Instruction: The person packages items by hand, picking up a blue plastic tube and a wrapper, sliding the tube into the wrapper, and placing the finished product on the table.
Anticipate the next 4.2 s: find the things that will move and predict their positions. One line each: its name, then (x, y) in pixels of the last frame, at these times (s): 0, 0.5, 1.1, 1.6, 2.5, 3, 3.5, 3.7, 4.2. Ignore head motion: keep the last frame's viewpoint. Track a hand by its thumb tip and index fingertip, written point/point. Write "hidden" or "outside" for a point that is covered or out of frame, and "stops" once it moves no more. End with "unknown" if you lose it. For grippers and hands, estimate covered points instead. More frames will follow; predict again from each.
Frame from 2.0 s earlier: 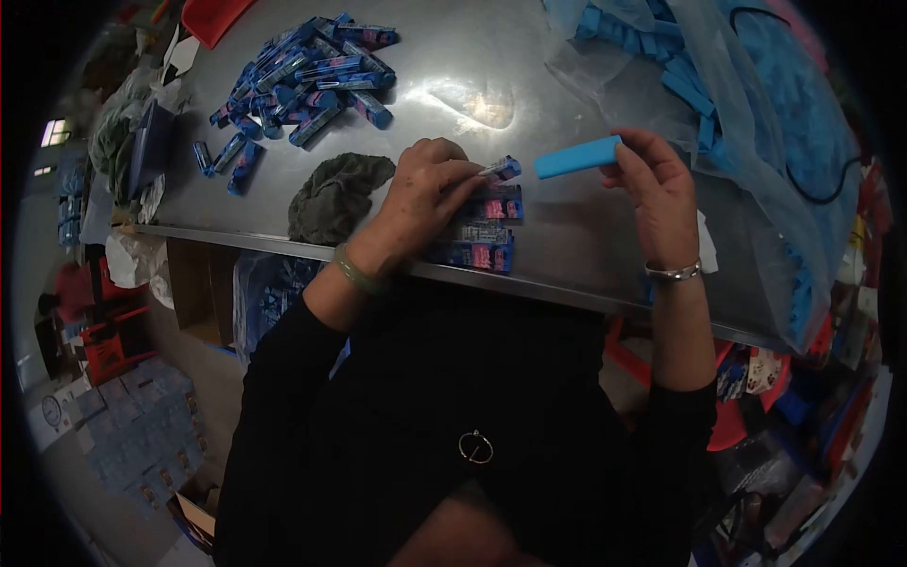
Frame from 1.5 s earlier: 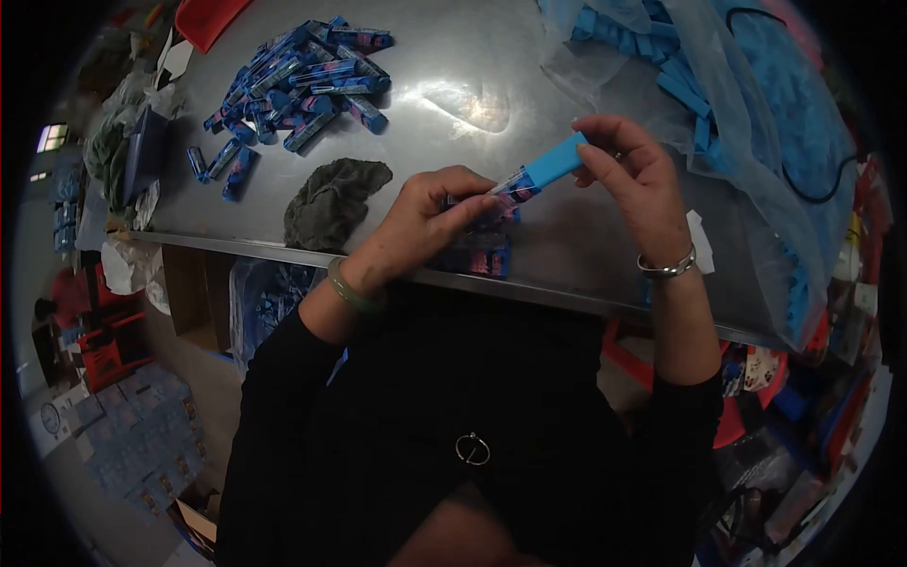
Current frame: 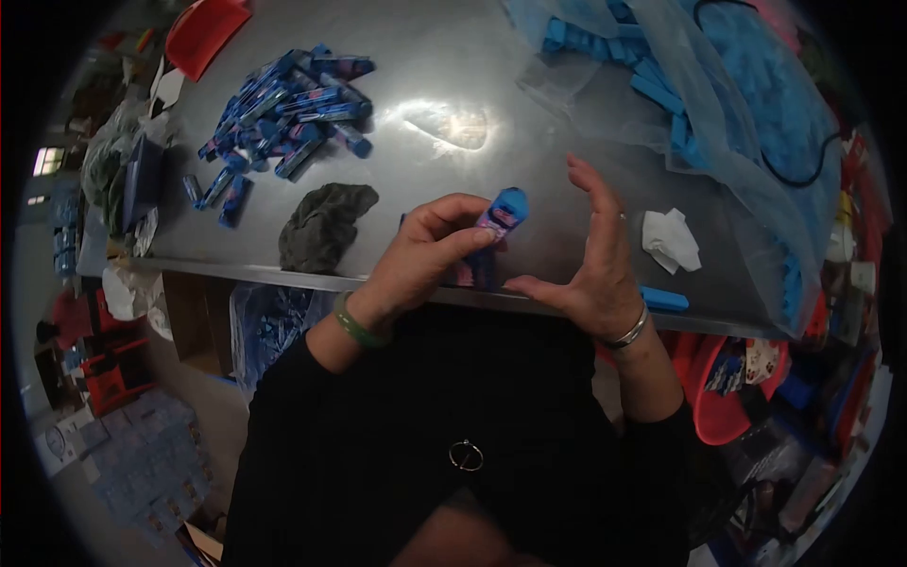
blue plastic tube: hidden hidden hidden (766, 245) (546, 167) (537, 165) (488, 179) (492, 186) (482, 182)
blue and pink printed wrapper: (475, 225) (475, 225) (478, 222) (478, 220) (489, 202) (493, 196) (487, 184) (492, 190) (483, 183)
left hand: (487, 233)/(498, 217) (249, 94)/(238, 71) (447, 239)/(444, 211) (463, 224)/(459, 206) (463, 212)/(465, 201) (466, 208)/(471, 196) (478, 189)/(493, 186) (476, 191)/(497, 189) (464, 189)/(487, 184)
right hand: (512, 277)/(570, 171) (780, 288)/(786, 277) (784, 273)/(798, 269) (778, 272)/(786, 258) (596, 142)/(574, 135) (563, 149)/(558, 135) (490, 230)/(511, 136) (486, 239)/(511, 136) (513, 239)/(552, 136)

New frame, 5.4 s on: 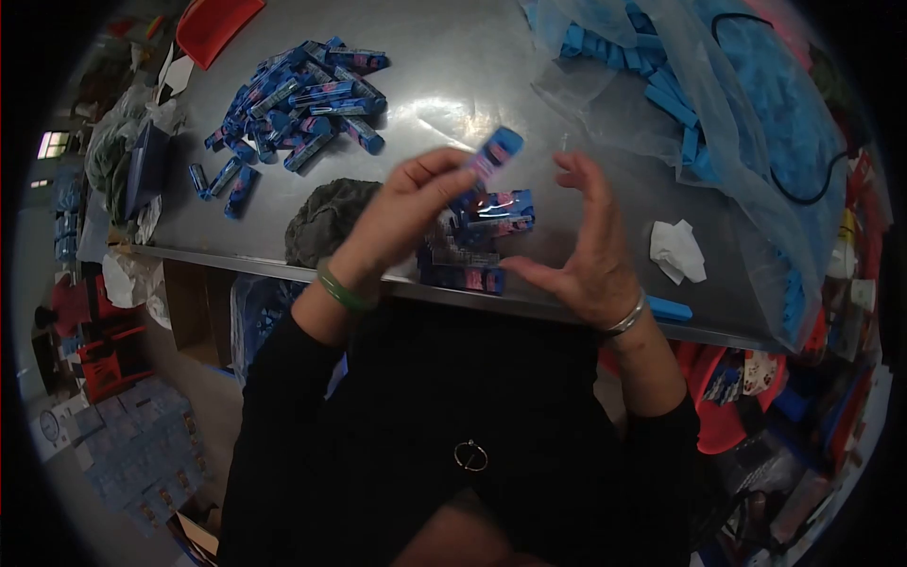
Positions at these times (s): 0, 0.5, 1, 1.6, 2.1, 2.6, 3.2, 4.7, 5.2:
blue plastic tube: hidden hidden hidden hidden (765, 253) (607, 208) (561, 204) (543, 199) (555, 206)
blue and pink printed wrapper: (500, 206) (500, 206) (511, 204) (506, 205) (524, 195) (531, 229) (529, 213) (503, 207) (516, 221)
left hand: (465, 175)/(483, 172) (457, 179)/(451, 155) (502, 226)/(497, 196) (496, 202)/(490, 198) (504, 195)/(512, 189) (512, 228)/(524, 218) (521, 236)/(525, 199) (502, 222)/(504, 199) (523, 246)/(522, 216)
right hand: (516, 257)/(570, 157) (750, 270)/(764, 259) (787, 264)/(793, 257) (769, 263)/(775, 246) (767, 261)/(776, 247) (645, 197)/(634, 180) (597, 208)/(587, 168) (590, 205)/(579, 175) (588, 211)/(581, 173)

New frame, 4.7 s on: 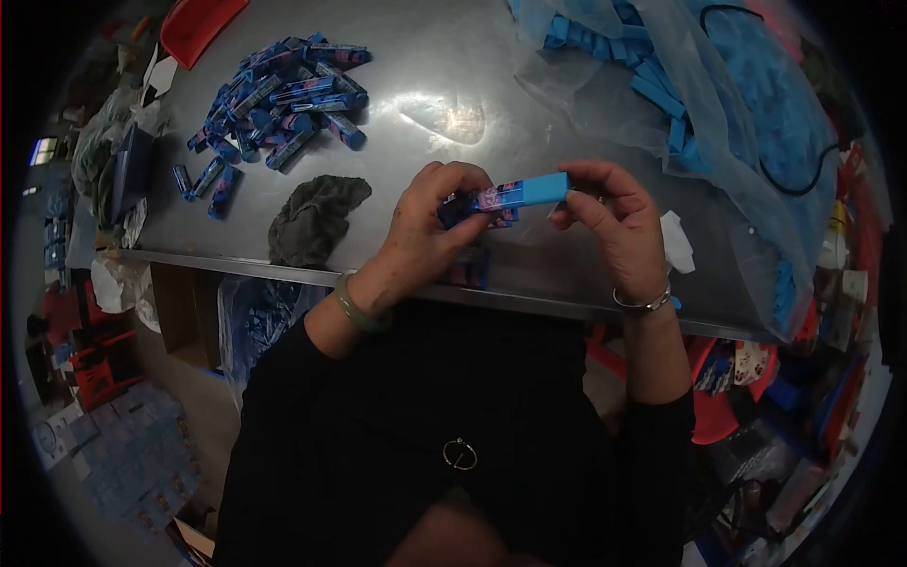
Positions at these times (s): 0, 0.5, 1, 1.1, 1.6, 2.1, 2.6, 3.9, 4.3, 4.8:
blue plastic tube: (526, 191) (537, 198) (527, 199) (523, 208) (509, 210) (504, 224) (501, 227) (502, 228) (392, 57) hidden
blue and pink printed wrapper: (485, 200) (498, 214) (510, 214) (510, 221) (506, 214) (504, 224) (501, 227) (502, 228) (392, 57) hidden
left hand: (484, 216)/(486, 192) (505, 239)/(504, 209) (500, 202)/(507, 185) (500, 208)/(519, 214) (509, 225)/(515, 207) (504, 226)/(520, 216) (509, 231)/(513, 208) (496, 220)/(517, 211) (393, 70)/(390, 61) (345, 171)/(337, 139)
right hand: (574, 197)/(562, 166) (571, 203)/(564, 164) (565, 190)/(562, 164) (564, 196)/(558, 169) (508, 252)/(531, 173) (495, 270)/(525, 173) (492, 271)/(516, 183) (490, 272)/(518, 187) (538, 272)/(589, 195) (772, 292)/(776, 286)

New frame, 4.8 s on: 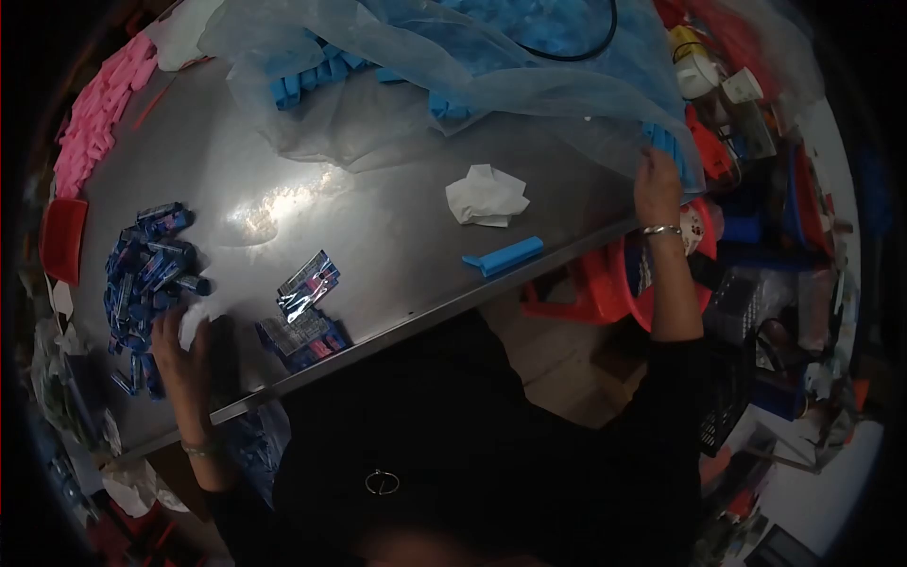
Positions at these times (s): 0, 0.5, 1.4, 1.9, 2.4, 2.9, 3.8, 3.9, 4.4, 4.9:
blue plastic tube: hidden hidden (446, 198) (366, 248) (354, 243) (351, 240) (328, 232) stops
blue and pink printed wrapper: (306, 279) (306, 279) (311, 274) (312, 266) (312, 262) (304, 266) (330, 278) stops
left hand: (201, 323)/(181, 304) (211, 343)/(209, 340) (295, 295)/(279, 277) (302, 286)/(290, 275) (289, 285)/(287, 282) (288, 289)/(287, 288) (303, 304)/(304, 293) (303, 304)/(305, 294) (304, 304)/(308, 297) (305, 306)/(311, 299)
right hand: (644, 157)/(645, 149) (609, 101)/(618, 98) (439, 215)/(433, 185) (364, 258)/(353, 233) (376, 255)/(368, 212) (390, 260)/(351, 254) (341, 195)/(330, 187) (344, 188)/(336, 184) (337, 190)/(332, 186) (338, 183)/(325, 184)

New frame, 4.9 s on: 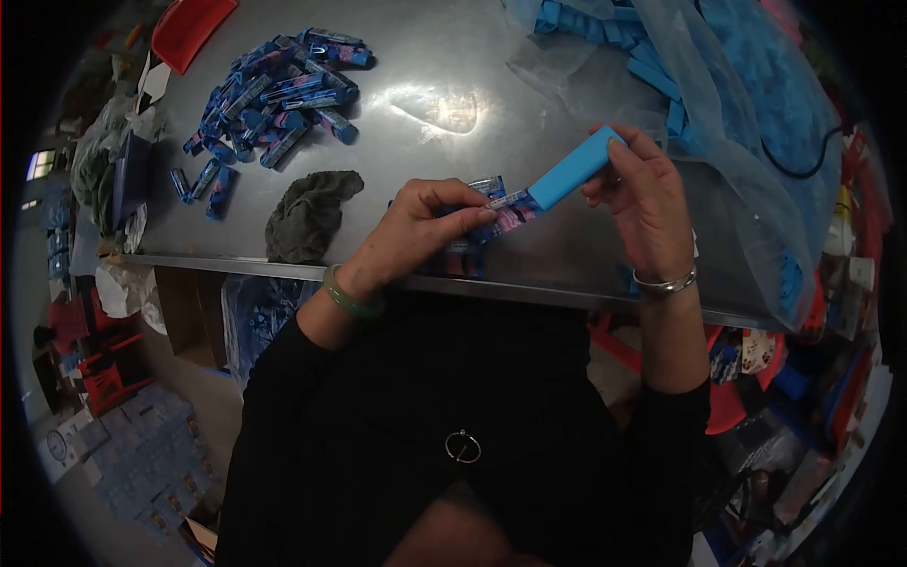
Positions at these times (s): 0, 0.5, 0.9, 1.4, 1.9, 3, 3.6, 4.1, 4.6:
blue plastic tube: (575, 169) (544, 184) (523, 194) (503, 216) (501, 220) hidden hidden hidden hidden
blue tube with open flip cap: (629, 281) (629, 281) (629, 281) (629, 281) (629, 281) (629, 281) (629, 281) (692, 296) (685, 296)
left hand: (489, 219)/(495, 216) (498, 221)/(507, 197) (507, 224)/(516, 212) (496, 202)/(524, 202) (488, 189)/(531, 213) (448, 59)/(458, 9) (559, 132)/(588, 87) (656, 299)/(670, 280) (663, 303)/(661, 272)
right hand: (626, 143)/(597, 129) (570, 183)/(560, 141) (544, 200)/(541, 156) (485, 263)/(526, 166) (489, 262)/(522, 170) (814, 213)/(826, 206) (768, 191)/(772, 190) (771, 188)/(778, 181) (750, 209)/(756, 205)

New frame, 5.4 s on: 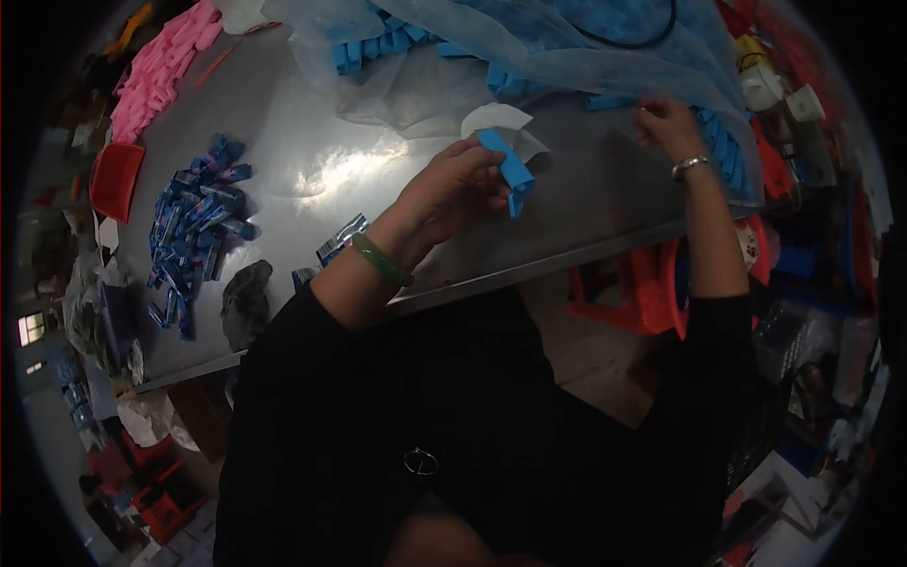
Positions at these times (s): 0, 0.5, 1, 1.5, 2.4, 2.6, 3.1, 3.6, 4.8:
blue tube with open flip cap: (506, 163) (503, 171) (499, 170) (508, 172) (564, 187) (598, 176) (614, 176) stops
large translucent bag of blue tubes: (541, 54) (541, 54) (541, 54) (541, 54) (541, 54) (541, 54) (541, 54) (541, 54) (553, 39)
left hand: (499, 154)/(506, 160) (491, 148)/(505, 159) (486, 152)/(503, 167) (493, 154)/(509, 170) (546, 167)/(560, 188) (549, 176)/(548, 190) (554, 179)/(551, 179) (572, 154)/(567, 149) (515, 19)/(539, 3)
right hand: (634, 111)/(636, 108) (518, 175)/(520, 157) (623, 102)/(628, 90) (564, 143)/(561, 129) (574, 205)/(562, 168) (601, 195)/(599, 163) (619, 193)/(624, 153) (651, 196)/(657, 140) (674, 90)/(668, 76)

